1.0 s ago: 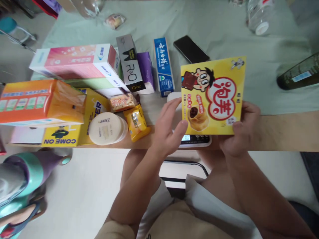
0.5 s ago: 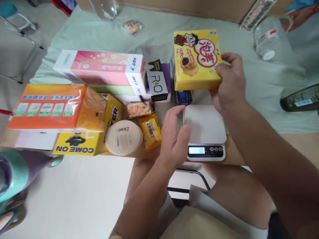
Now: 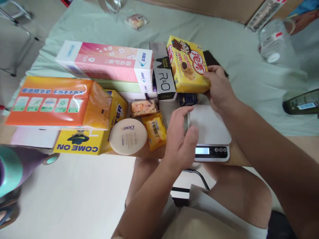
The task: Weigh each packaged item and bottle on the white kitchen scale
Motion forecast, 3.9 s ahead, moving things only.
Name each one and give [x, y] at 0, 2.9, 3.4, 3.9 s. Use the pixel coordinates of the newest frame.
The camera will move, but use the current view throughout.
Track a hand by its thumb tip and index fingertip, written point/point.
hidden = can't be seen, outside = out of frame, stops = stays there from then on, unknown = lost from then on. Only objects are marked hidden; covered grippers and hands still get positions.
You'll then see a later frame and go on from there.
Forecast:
dark green glass bottle: [303, 104] [258, 108] [266, 113] hidden
left hand: [197, 127]/[195, 111] [240, 145]/[223, 94] [211, 132]/[211, 116] [226, 132]/[227, 119]
right hand: [202, 73]/[206, 69] [238, 141]/[240, 122] unknown

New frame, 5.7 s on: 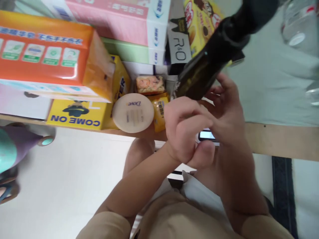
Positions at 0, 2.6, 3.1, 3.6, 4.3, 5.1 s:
dark green glass bottle: [212, 56] [190, 63] stops
clear plastic bottle with green and red label: hidden [273, 80] [266, 82] [266, 82] [266, 82] [311, 103]
white kitchen scale: [207, 126] [207, 126] [207, 126] [221, 115] [245, 119] [253, 118]
left hand: [204, 150]/[211, 122] [263, 120]/[255, 82] unknown
right hand: [191, 115]/[214, 78] [239, 119]/[256, 101] unknown

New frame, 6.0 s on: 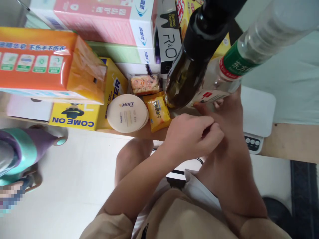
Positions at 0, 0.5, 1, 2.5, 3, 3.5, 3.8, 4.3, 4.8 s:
clear plastic bottle with green and red label: [232, 66] [227, 68] [227, 68] [227, 68] [272, 72] outside outside stops
left hand: [215, 127]/[197, 136] [235, 128]/[218, 141] [237, 116]/[236, 122] [266, 139]/[242, 94] unknown
right hand: [192, 107]/[215, 79] outside/[304, 134] [284, 114]/[291, 106] [261, 100]/[249, 72] unknown

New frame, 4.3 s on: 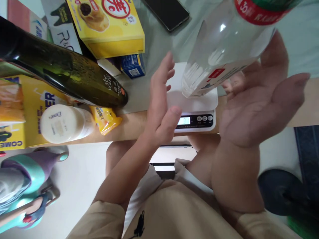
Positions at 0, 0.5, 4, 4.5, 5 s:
dark green glass bottle: [62, 70] [62, 70] [62, 70] [62, 70] [69, 64]
left hand: [174, 121]/[172, 55] [166, 121]/[162, 70] unknown

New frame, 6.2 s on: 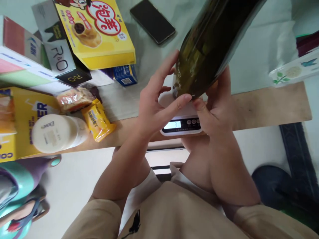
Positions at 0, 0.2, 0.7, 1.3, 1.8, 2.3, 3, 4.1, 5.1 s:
yellow cream puff box: [97, 32] [97, 32] [97, 32] [97, 32] [97, 32] [97, 32] [97, 32] [97, 32] [107, 34]
dark green glass bottle: [212, 46] [210, 52] [210, 52] [210, 52] [207, 52] [271, 19] [311, 43] [268, 76] [268, 76]
left hand: [189, 101]/[182, 54] [159, 94]/[155, 68] [160, 98]/[163, 87] [173, 105]/[176, 79] [176, 109]/[179, 81] [270, 84]/[279, 10] [298, 72]/outside [148, 75]/[147, 61] unknown
right hand: [192, 103]/[218, 54] [215, 101]/[228, 67] [222, 97]/[221, 82] [203, 101]/[220, 66] [174, 101]/[211, 50] [226, 82]/[276, 37] outside/[304, 94] [237, 76]/[225, 70] [125, 64]/[134, 47]

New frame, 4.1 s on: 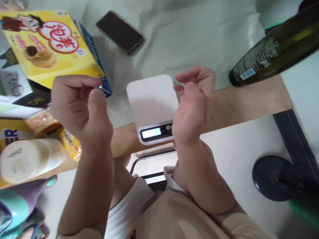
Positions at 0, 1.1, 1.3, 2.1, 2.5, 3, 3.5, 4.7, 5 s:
yellow cream puff box: [49, 46] [69, 55] [93, 53] [145, 93] [145, 93] [145, 93] [145, 93] [207, 71] [208, 74]
right hand: [186, 86]/[179, 79] [74, 86]/[89, 67] [116, 96]/[110, 74] [191, 93]/[188, 90] [195, 87]/[183, 88] [211, 86]/[190, 86] [204, 87]/[188, 87] [239, 77]/[242, 83] [230, 83]/[243, 79]

